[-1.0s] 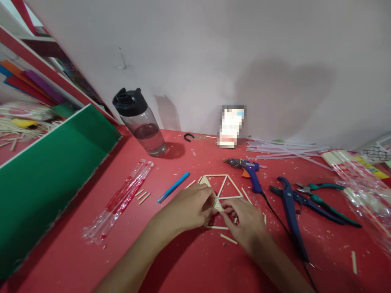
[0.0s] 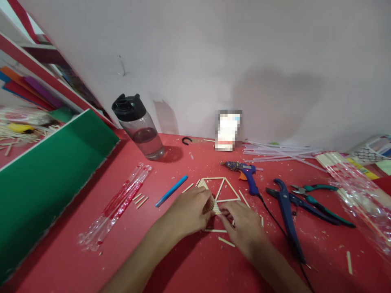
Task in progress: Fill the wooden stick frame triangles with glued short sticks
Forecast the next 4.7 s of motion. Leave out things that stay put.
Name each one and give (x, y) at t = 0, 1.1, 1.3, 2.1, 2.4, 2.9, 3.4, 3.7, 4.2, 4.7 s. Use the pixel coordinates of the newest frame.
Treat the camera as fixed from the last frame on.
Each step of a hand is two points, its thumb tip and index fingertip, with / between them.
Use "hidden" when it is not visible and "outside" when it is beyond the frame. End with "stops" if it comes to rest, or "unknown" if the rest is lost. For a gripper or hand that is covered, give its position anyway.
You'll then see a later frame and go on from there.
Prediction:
blue hot glue gun: (245, 170) (245, 170) (245, 170) (245, 170) (245, 170) (245, 170) (258, 168) (280, 181) (267, 203) (248, 228)
short wooden stick: (216, 212) (216, 213) (215, 213) (216, 210) (220, 207) (211, 202) (206, 209) stops
left hand: (211, 211)/(209, 210) (208, 211)/(210, 210) (209, 212)/(210, 210) (211, 209)/(211, 214) (211, 210)/(214, 215) (205, 204)/(206, 207) (204, 212)/(203, 215) stops
right hand: (222, 213)/(218, 213) (221, 212)/(219, 218) (222, 212)/(219, 218) (223, 213)/(223, 215) (227, 212)/(224, 216) (247, 185)/(249, 183) (254, 180)/(255, 184) (282, 212)/(276, 195) (262, 213)/(261, 219) (239, 229)/(247, 238)

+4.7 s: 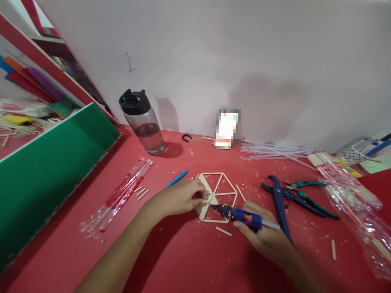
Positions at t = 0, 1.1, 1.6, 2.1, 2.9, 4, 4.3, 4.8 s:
right hand: (236, 218)/(243, 227) (234, 220)/(243, 230) (233, 223)/(243, 229) (235, 224)/(244, 230) (244, 221)/(252, 227) (244, 221)/(254, 230) (244, 221)/(253, 229) (244, 218)/(254, 228)

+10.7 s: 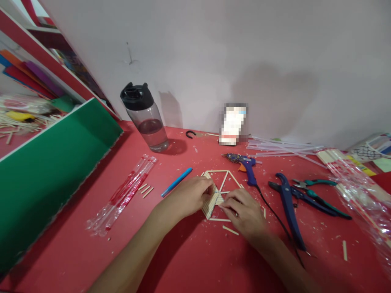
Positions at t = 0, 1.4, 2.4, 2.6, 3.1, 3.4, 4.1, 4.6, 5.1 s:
left hand: (205, 197)/(209, 199) (203, 198)/(209, 200) (205, 199)/(210, 200) (205, 199)/(211, 200) (203, 196)/(209, 199) (203, 197)/(209, 199) (205, 197)/(211, 199) (205, 187)/(203, 189) (174, 185)/(172, 185)
right hand: (222, 203)/(221, 208) (223, 205)/(224, 213) (221, 205)/(224, 212) (220, 205)/(221, 211) (225, 204)/(224, 205) (224, 204)/(223, 208) (225, 207)/(221, 208) (241, 199)/(232, 196) (238, 200)/(230, 197)

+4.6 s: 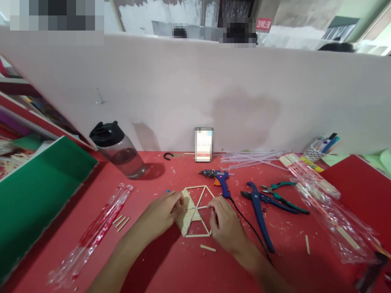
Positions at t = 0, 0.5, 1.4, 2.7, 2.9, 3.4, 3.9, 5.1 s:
left hand: (181, 207)/(181, 209) (151, 211)/(149, 211) (173, 199)/(172, 200) (171, 208)/(177, 212) (169, 213)/(177, 216) (164, 221)/(179, 214) unknown
right hand: (215, 213)/(206, 211) (215, 214)/(206, 213) (216, 214)/(208, 215) (214, 213)/(210, 216) (214, 213)/(209, 216) (212, 216)/(209, 220) (202, 223)/(204, 221) (206, 219)/(205, 223)

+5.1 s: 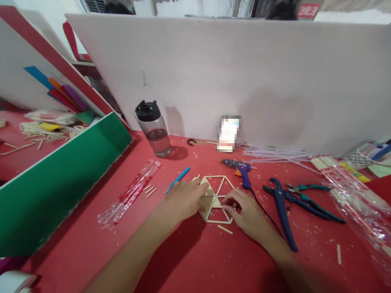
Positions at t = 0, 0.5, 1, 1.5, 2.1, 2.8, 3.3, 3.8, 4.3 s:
clear plastic bag of chopsticks: (363, 225) (363, 225) (363, 225) (363, 225) (363, 225) (363, 225) (363, 225) (374, 220) (387, 214)
left hand: (197, 203)/(203, 196) (198, 204)/(204, 196) (198, 205)/(204, 196) (178, 184)/(182, 183) (185, 186)/(194, 184) (183, 184)/(191, 185) (188, 184)/(191, 185) (193, 185)/(194, 189) (201, 188)/(200, 190)
right hand: (225, 204)/(224, 207) (223, 204)/(224, 207) (225, 202)/(225, 206) (231, 202)/(222, 205) (237, 228)/(231, 232) (238, 228)/(231, 228) (247, 222)/(244, 226) unknown

